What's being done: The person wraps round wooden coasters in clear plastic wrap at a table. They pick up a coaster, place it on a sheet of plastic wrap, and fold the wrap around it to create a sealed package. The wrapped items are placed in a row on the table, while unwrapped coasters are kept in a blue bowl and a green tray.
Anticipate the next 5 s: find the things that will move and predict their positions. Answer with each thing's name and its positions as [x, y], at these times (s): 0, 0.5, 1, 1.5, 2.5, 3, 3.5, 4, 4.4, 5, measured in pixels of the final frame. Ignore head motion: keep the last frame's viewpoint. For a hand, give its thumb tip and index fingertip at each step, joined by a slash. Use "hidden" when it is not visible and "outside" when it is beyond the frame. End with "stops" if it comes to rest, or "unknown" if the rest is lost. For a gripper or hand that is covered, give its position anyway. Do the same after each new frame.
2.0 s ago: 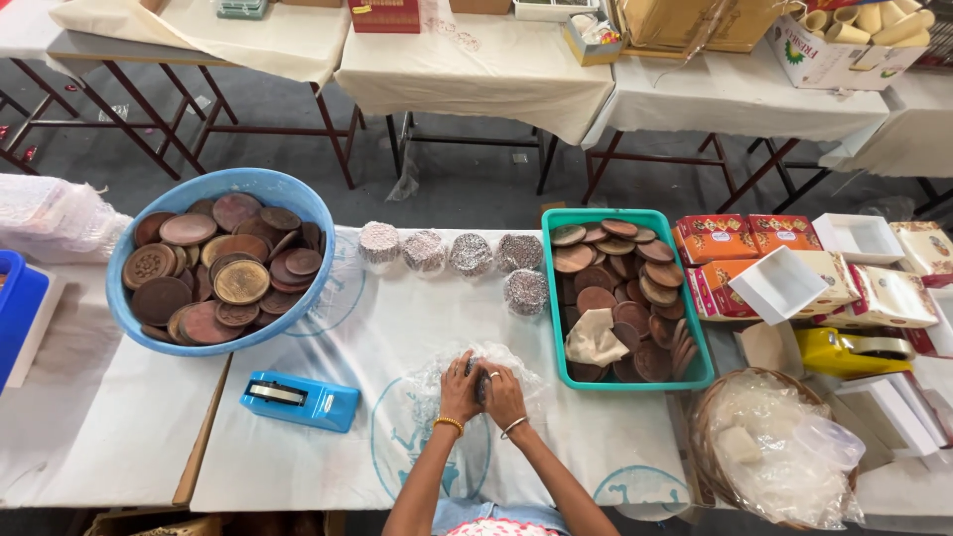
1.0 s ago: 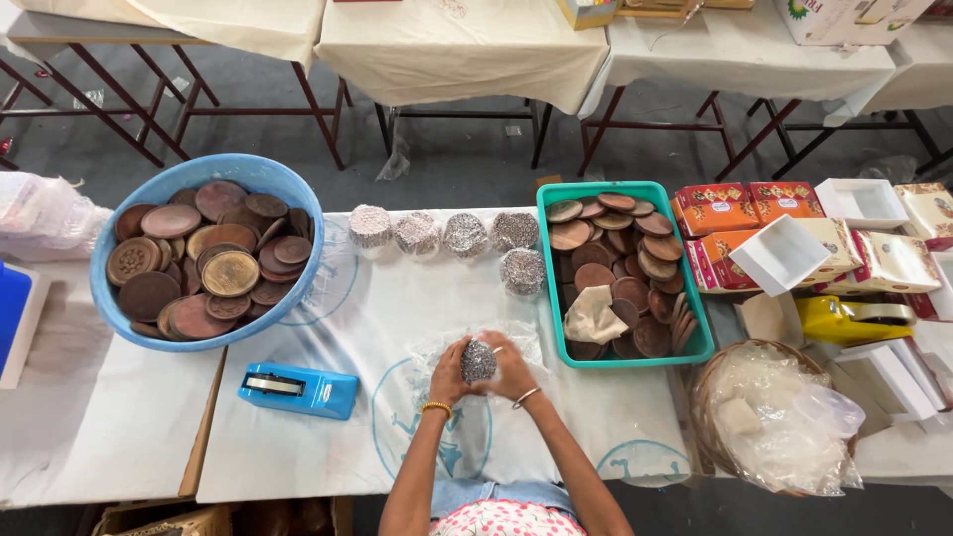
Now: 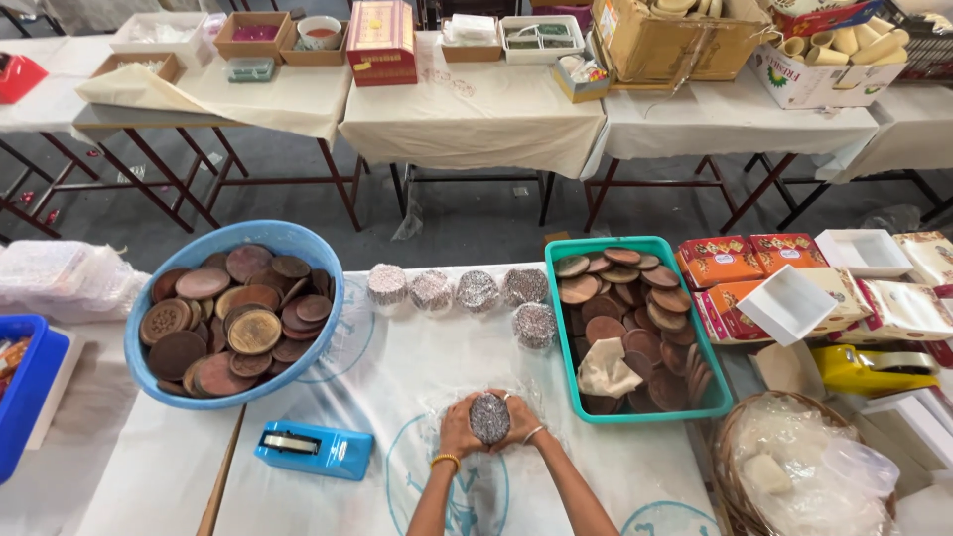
clear plastic wrap sheet: [487, 415] [489, 427] [491, 421] [484, 418] [481, 427] [482, 426] [484, 427] [489, 428] [486, 429] [461, 428]
left hand: [492, 447]/[479, 392] [492, 444]/[478, 412] [480, 387]/[492, 404] [474, 411]/[442, 398] [443, 405]/[443, 407] [443, 407]/[441, 413] [438, 406]/[439, 409] [432, 406]/[435, 408] [435, 434]/[427, 441] [446, 439]/[401, 440]
right hand: [488, 453]/[486, 389] [487, 432]/[496, 403] [497, 409]/[507, 419] [501, 418]/[518, 407] [476, 445]/[474, 415] [477, 442]/[467, 395] [500, 428]/[465, 410] [493, 449]/[471, 408] [533, 401]/[563, 387] [487, 413]/[487, 399]

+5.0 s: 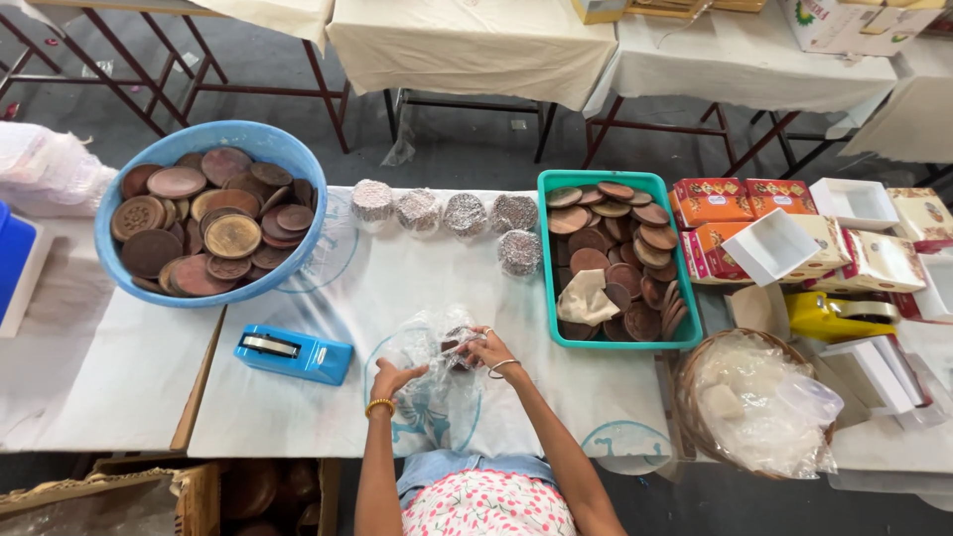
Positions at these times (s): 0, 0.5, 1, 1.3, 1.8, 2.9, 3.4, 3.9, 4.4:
clear plastic wrap sheet: [441, 354] [455, 344] [463, 344] [461, 338] [464, 335] [470, 328] [473, 334] [459, 340] [456, 346]
left hand: [426, 363]/[382, 363] [459, 346]/[452, 333] [457, 343]/[452, 320] [453, 336]/[456, 327] [454, 326]/[465, 334] [473, 346]/[471, 335] [443, 330]/[441, 286] [474, 353]/[424, 337] [460, 352]/[450, 337]
right hand: [467, 342]/[469, 329] [461, 365]/[464, 331] [472, 394]/[482, 374] [478, 366]/[477, 361] [479, 352]/[476, 349] [470, 356]/[484, 323] [468, 345]/[490, 324] [466, 341]/[472, 327] [470, 339]/[471, 328]

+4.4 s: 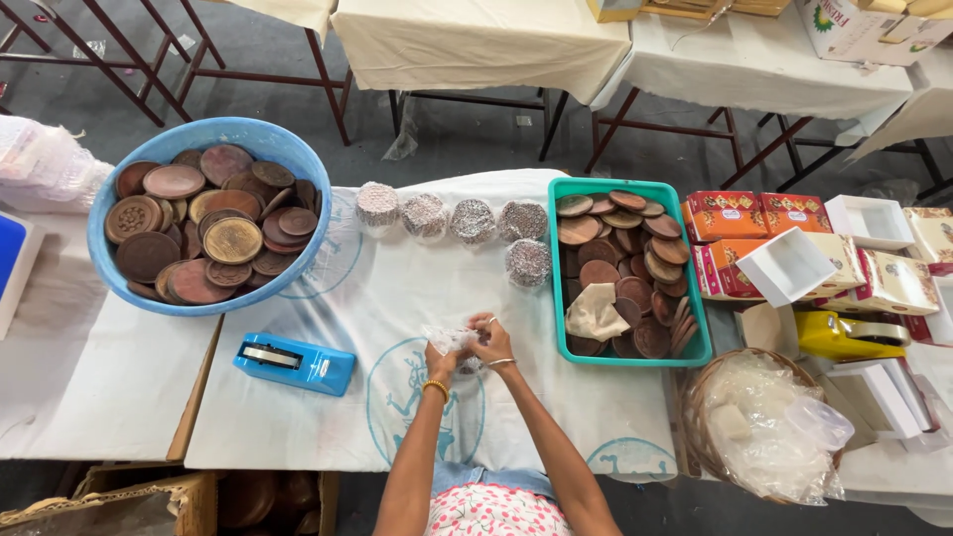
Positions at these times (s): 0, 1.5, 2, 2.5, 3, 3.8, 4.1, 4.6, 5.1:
clear plastic wrap sheet: [456, 342] [453, 342] [460, 351] [461, 347] [462, 350] [473, 354] stops
left hand: [459, 348]/[449, 332] [469, 355]/[439, 320] [473, 362]/[451, 341] [472, 355]/[451, 340] [461, 355]/[450, 339] [462, 358]/[467, 335] [467, 363]/[466, 333] [472, 350]/[473, 334] [477, 360]/[473, 334]
right hand: [471, 336]/[472, 325] [460, 349]/[456, 323] [465, 357]/[464, 336] [464, 350]/[471, 338] [464, 349]/[469, 336] [472, 333]/[470, 333] [477, 343]/[477, 333] [480, 344]/[490, 331] [479, 347]/[493, 330]

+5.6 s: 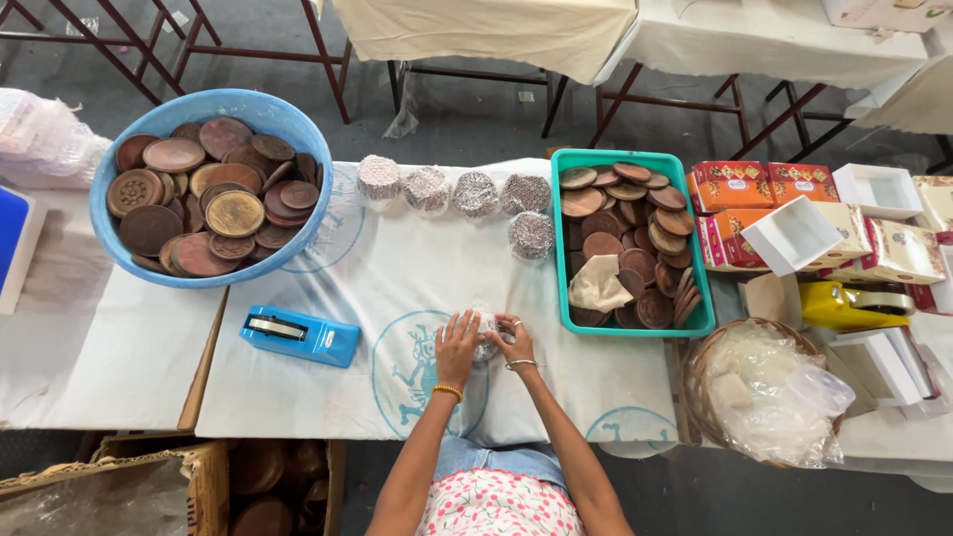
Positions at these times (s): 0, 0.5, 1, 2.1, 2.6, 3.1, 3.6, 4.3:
blue tape dispenser: [299, 335] [299, 335] [298, 350] [314, 320] [321, 342] stops
left hand: [484, 335]/[477, 312] [477, 341]/[480, 317] [469, 329]/[469, 305] [487, 330]/[490, 308] [485, 333]/[490, 310] [492, 342]/[491, 322] stops
right hand: [486, 332]/[498, 315] [482, 314]/[487, 306] [317, 349]/[335, 350] [384, 323]/[391, 325] [400, 327]/[404, 322] [460, 300]/[457, 303] [515, 322]/[516, 338] [500, 345]/[515, 355]

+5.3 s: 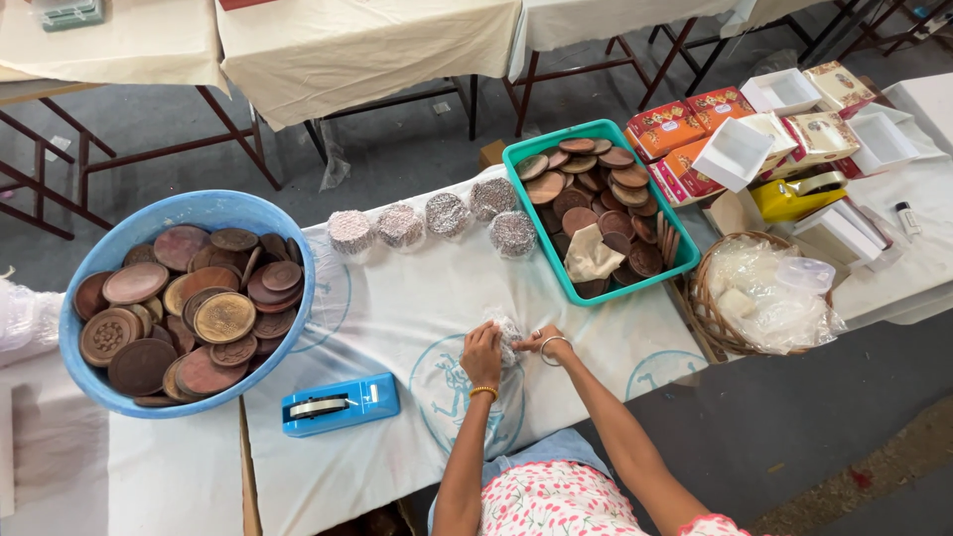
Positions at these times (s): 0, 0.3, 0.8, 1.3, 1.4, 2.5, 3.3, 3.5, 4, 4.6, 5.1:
right hand: [511, 346]/[533, 349] [518, 346]/[530, 345] [519, 347]/[525, 339] [522, 342]/[524, 335] [522, 342]/[524, 335] [498, 337]/[501, 310] [362, 371]/[364, 360] [348, 388]/[363, 381] [397, 386]/[413, 378] [471, 281]/[474, 297] [495, 294]/[503, 303]

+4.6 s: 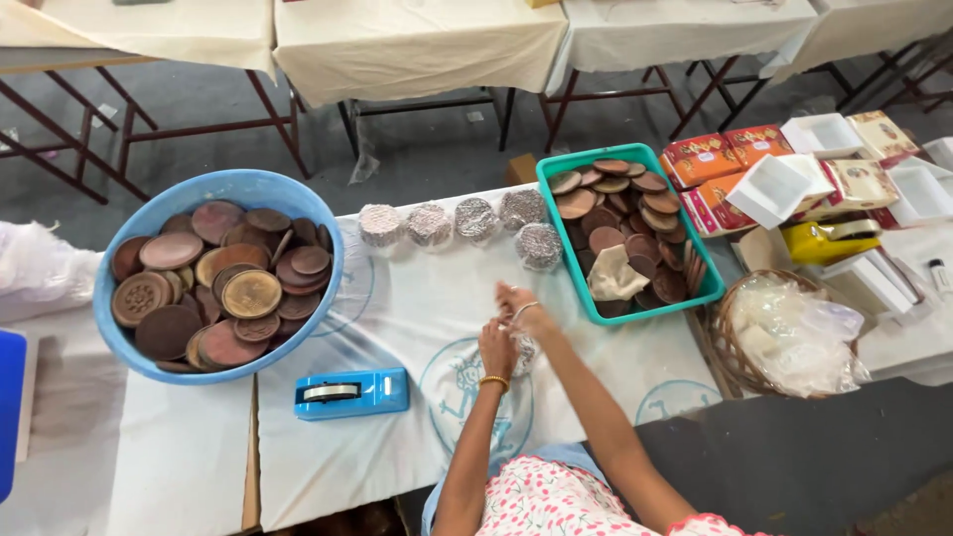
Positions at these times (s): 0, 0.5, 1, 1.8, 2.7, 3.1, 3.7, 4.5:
right hand: [499, 282]/[500, 298] [520, 298]/[527, 308] [512, 322]/[527, 326] [509, 323]/[526, 331] [514, 327]/[536, 338] [524, 334]/[531, 347] [528, 335]/[542, 320] [507, 311]/[520, 291]

